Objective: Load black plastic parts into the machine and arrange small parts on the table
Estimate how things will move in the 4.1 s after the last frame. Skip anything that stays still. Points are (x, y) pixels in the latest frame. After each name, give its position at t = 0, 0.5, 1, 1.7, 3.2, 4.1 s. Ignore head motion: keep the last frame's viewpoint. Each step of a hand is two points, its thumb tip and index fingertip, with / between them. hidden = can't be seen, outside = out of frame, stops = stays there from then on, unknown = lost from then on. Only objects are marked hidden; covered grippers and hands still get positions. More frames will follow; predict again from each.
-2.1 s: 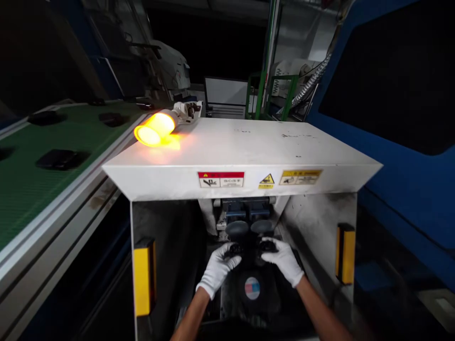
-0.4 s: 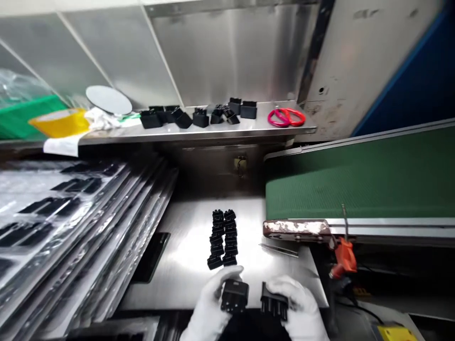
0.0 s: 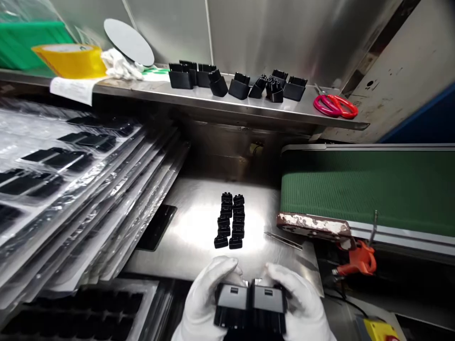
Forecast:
black plastic housing: (232, 306) outside outside outside outside outside
black plastic housing: (269, 308) outside outside outside outside hidden
left hand: (247, 312)/(232, 267) (239, 334)/(232, 311) (234, 338)/(225, 324) outside/(234, 328) outside outside
right hand: (270, 300)/(273, 273) (284, 320)/(283, 297) (281, 340)/(281, 313) outside/(250, 327) outside unknown

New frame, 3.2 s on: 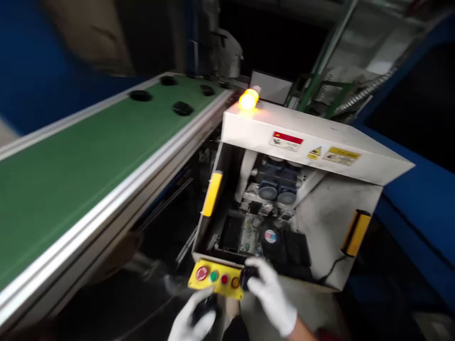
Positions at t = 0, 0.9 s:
black plastic housing: (204, 309) (273, 198)
black plastic housing: (249, 277) (293, 205)
left hand: (212, 307)/(212, 287) (277, 199)/(275, 199)
right hand: (249, 280)/(248, 264) (292, 204)/(287, 201)

